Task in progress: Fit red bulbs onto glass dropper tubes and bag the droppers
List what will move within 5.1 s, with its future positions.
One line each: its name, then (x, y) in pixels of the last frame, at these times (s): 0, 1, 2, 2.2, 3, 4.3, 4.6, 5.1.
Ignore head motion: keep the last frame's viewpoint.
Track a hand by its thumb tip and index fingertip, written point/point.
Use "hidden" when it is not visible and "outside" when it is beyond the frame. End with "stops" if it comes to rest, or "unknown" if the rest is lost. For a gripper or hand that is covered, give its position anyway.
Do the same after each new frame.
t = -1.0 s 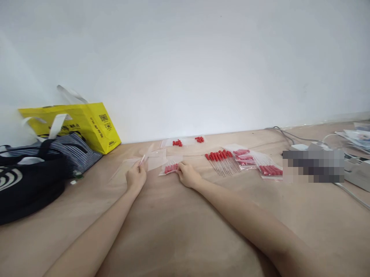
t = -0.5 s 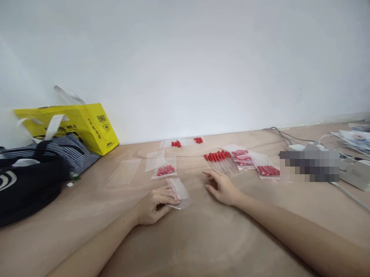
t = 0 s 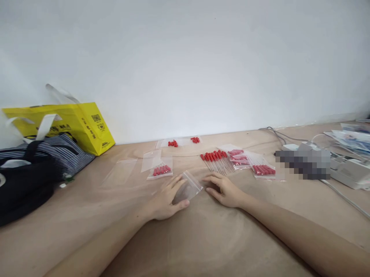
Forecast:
clear zip bag: (186, 189) (187, 196) (189, 195) (187, 195) (195, 191) (189, 193) stops
glass dropper with red bulb: hidden hidden hidden (209, 160) (201, 186) (191, 193) stops
glass dropper with red bulb: hidden hidden hidden hidden hidden hidden (213, 160) (222, 174)
left hand: (188, 203)/(188, 183) (183, 198)/(185, 178) (187, 209)/(188, 185) (187, 208)/(187, 184) (193, 203)/(193, 182) (177, 207)/(182, 193) (176, 207)/(182, 193) (177, 205)/(182, 188)
right hand: (209, 191)/(200, 182) (209, 224)/(193, 204) (203, 158)/(205, 160) (207, 154)/(207, 159) (208, 175)/(210, 175) (204, 153)/(206, 154) (211, 146)/(212, 149) (229, 158)/(230, 164)

